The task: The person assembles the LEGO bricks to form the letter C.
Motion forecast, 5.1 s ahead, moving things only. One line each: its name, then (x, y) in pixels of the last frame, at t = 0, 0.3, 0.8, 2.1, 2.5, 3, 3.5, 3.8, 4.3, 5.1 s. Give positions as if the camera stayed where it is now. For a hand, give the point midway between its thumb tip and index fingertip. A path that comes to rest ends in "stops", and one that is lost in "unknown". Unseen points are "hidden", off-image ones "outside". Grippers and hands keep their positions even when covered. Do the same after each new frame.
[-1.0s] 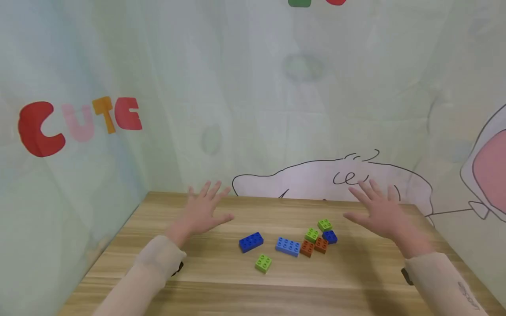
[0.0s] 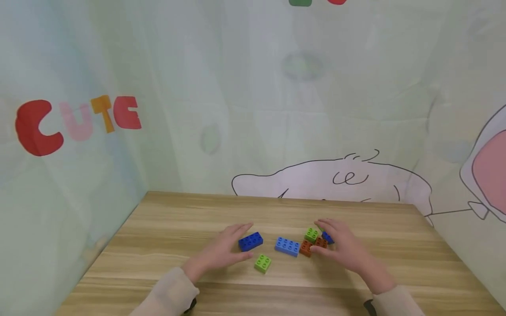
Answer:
long dark blue brick: (251, 241) (251, 241) (251, 241) (250, 242) (253, 240) (267, 267) (271, 289) stops
square orange brick: (306, 248) (306, 248) (306, 248) (307, 248) (312, 243) (308, 253) (297, 275) (292, 281) (287, 286) (287, 287)
left hand: (244, 236) (242, 234) (242, 239) (239, 241) (241, 241) (255, 266) (258, 287) (259, 291) stops
right hand: (302, 234) (297, 238) (295, 243) (297, 247) (301, 242) (297, 250) (286, 272) (280, 279) (276, 283) (276, 286)

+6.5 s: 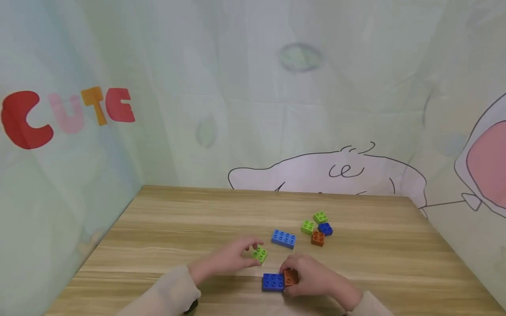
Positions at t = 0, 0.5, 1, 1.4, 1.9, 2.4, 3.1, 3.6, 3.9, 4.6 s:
square lime green brick: (259, 255) (259, 255) (260, 254) (259, 255) (259, 255) (263, 258) (265, 270) stops
left hand: (254, 252) (251, 248) (253, 251) (253, 254) (252, 254) (255, 258) (257, 271) stops

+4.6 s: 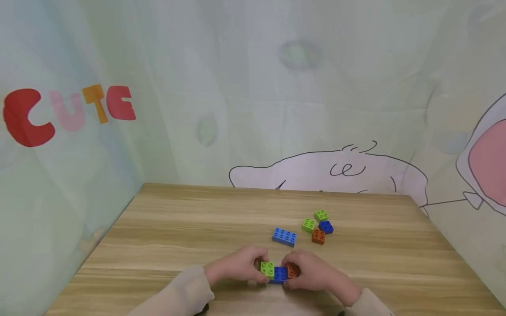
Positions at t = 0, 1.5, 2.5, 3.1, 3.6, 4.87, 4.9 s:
square orange brick: (318, 236) (317, 236) (317, 240) (301, 240) (274, 262) (268, 266) (268, 266)
right hand: (272, 274) (308, 233) (307, 240) (289, 241) (262, 263) (256, 266) (256, 266)

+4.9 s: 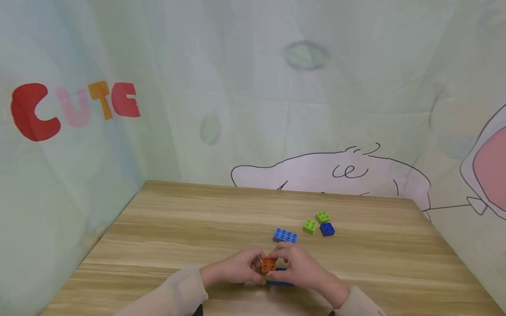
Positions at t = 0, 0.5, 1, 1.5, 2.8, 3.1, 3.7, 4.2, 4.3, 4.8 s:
square dark blue brick: (327, 229) (327, 229) (327, 229) (327, 229) (327, 229) (326, 230) (324, 229) (325, 229) (324, 229) (311, 225)
right hand: (257, 266) (257, 267) (258, 265) (268, 248) (316, 221) (316, 224) (313, 227) (313, 228) (313, 227) (297, 221)

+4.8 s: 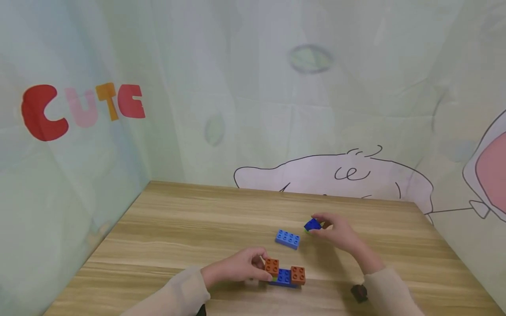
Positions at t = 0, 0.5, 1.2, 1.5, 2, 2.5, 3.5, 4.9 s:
square dark blue brick: (313, 226) (281, 253) (273, 261) stops
right hand: (299, 223) (267, 250) (258, 260) (258, 261) (259, 259) (258, 259) (259, 259) (267, 251)

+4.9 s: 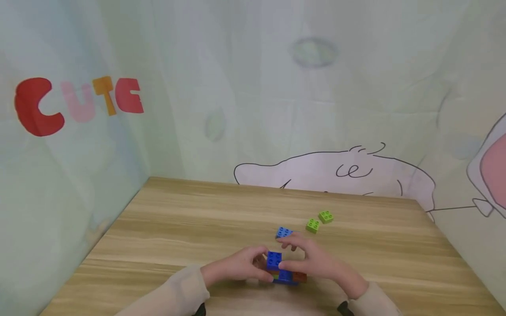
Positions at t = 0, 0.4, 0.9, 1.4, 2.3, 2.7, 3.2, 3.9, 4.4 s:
square lime green brick: (312, 226) (312, 226) (312, 226) (313, 226) (313, 225) (313, 224) (315, 221) (294, 231) (277, 253)
right hand: (268, 250) (287, 226) (301, 216) (304, 220) (302, 224) (303, 223) (304, 219) (282, 229) (265, 251)

